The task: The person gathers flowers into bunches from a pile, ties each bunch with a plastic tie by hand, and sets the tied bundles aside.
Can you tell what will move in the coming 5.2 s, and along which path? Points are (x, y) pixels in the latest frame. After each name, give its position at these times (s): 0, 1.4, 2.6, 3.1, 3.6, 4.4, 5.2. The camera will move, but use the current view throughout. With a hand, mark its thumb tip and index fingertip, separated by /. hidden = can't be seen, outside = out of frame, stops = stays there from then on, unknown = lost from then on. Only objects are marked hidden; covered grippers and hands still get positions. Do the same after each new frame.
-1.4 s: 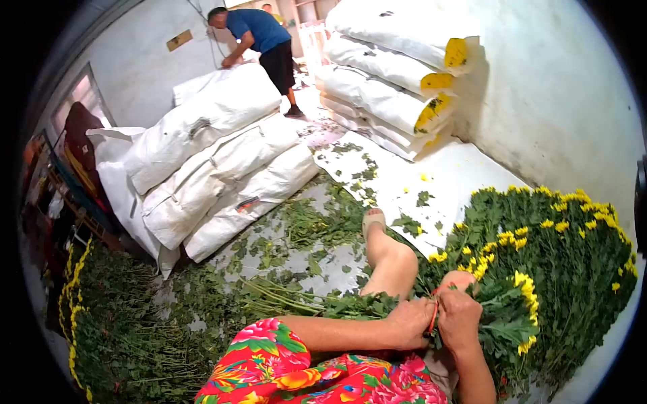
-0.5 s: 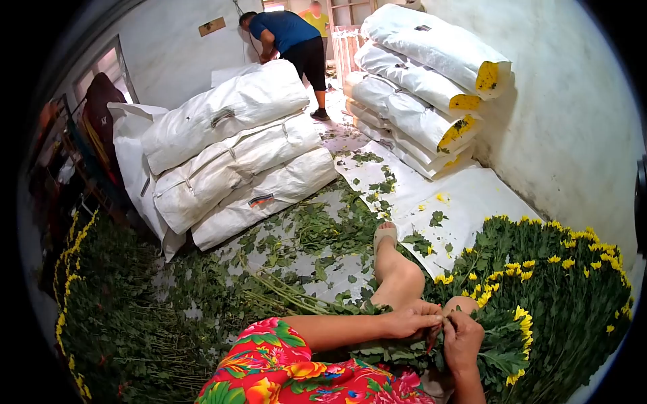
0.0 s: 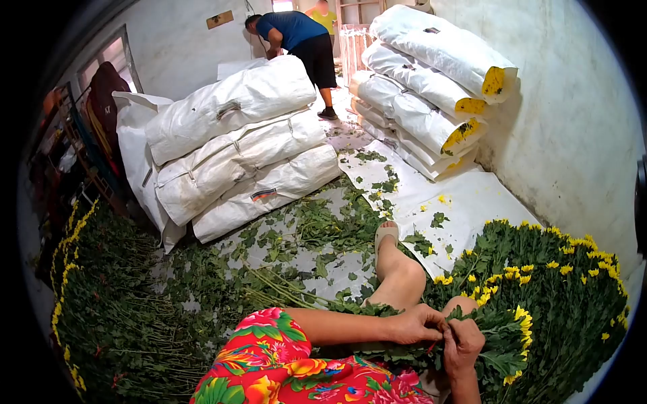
red plastic tie: (433, 344) (438, 328) (435, 340) (431, 336) (431, 337) (437, 336) (433, 339)
left hand: (441, 337)/(445, 334) (440, 335)/(437, 331) (428, 338)/(425, 333) (427, 324)/(428, 319) (435, 321)/(431, 322) (442, 313)/(436, 324) (438, 334)/(435, 327)
right hand: (448, 329)/(451, 325) (446, 335)/(449, 331) (440, 337)/(442, 330) (438, 355)/(438, 352) (427, 360)/(427, 360) (451, 355)/(443, 360) (436, 351)/(440, 344)

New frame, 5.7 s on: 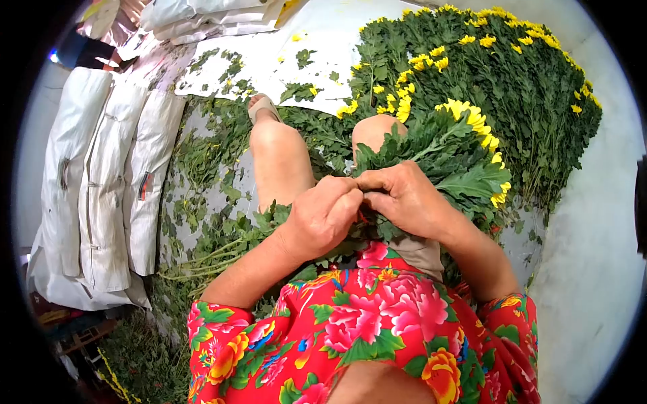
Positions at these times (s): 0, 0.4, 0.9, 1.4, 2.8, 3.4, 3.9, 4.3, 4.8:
bunch of yellow chrysanthemums: (409, 177) (405, 185) (423, 187) (595, 220) hidden hidden hidden hidden hidden
red plastic tie: (360, 213) (361, 203) (372, 213) (589, 221) hidden hidden hidden hidden hidden
loose bunch of yellow chrysanthemums: hidden hidden hidden hidden hidden (392, 141) (386, 145) (388, 126) (375, 166)
left hand: (352, 202)/(361, 193) (326, 198)/(331, 193) (357, 244)/(357, 193) (557, 252)/(557, 187) (364, 147)/(362, 136) (376, 169)/(375, 165) (373, 137)/(375, 140) (387, 127)/(391, 130) (361, 151)/(366, 160)
right hand: (372, 197)/(356, 186) (392, 221)/(383, 210) (388, 265)/(387, 254) (573, 237)/(578, 203) (505, 219)/(514, 216) (437, 175)/(439, 163) (429, 169)/(430, 153) (423, 149)/(420, 143) (411, 164)/(408, 156)

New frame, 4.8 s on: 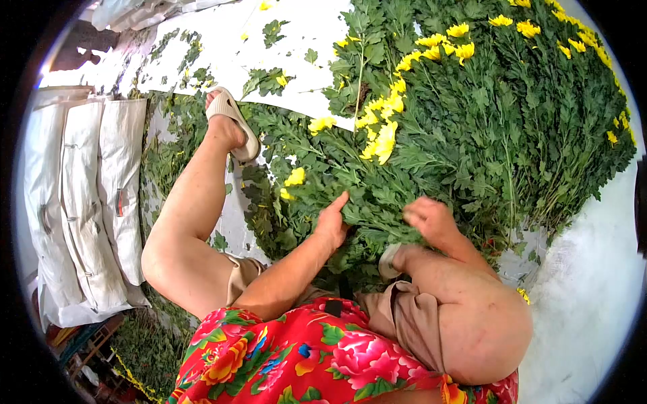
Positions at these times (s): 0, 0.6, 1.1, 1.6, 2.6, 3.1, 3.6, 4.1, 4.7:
loose bunch of yellow chrysanthemums: (364, 210) (372, 196) (407, 181) (400, 178) (402, 177) (396, 158) (377, 180) (366, 168) (356, 180)
left hand: (348, 191)/(354, 193) (404, 208)/(402, 199) (427, 194)/(434, 189) (425, 191)/(435, 189) (408, 162)/(411, 143) (402, 160)/(416, 160) (373, 168)/(381, 170) (375, 163)/(384, 167) (357, 179)/(364, 180)
right hand: (409, 220)/(408, 205) (469, 182)/(472, 157) (444, 202)/(449, 179) (452, 191)/(467, 165) (464, 185)/(465, 173) (431, 202)/(428, 178) (436, 175)/(443, 163) (445, 195)/(447, 174) (413, 216)/(404, 198)

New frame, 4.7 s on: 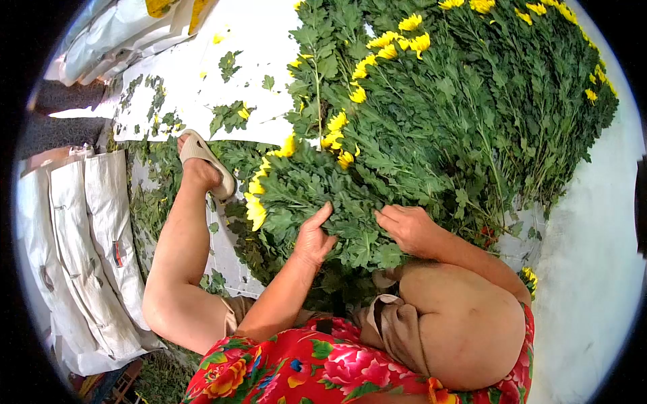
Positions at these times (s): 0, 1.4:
left hand: (328, 202)/(337, 199) (309, 195)/(346, 178)
right hand: (391, 228)/(378, 212) (393, 223)/(363, 190)

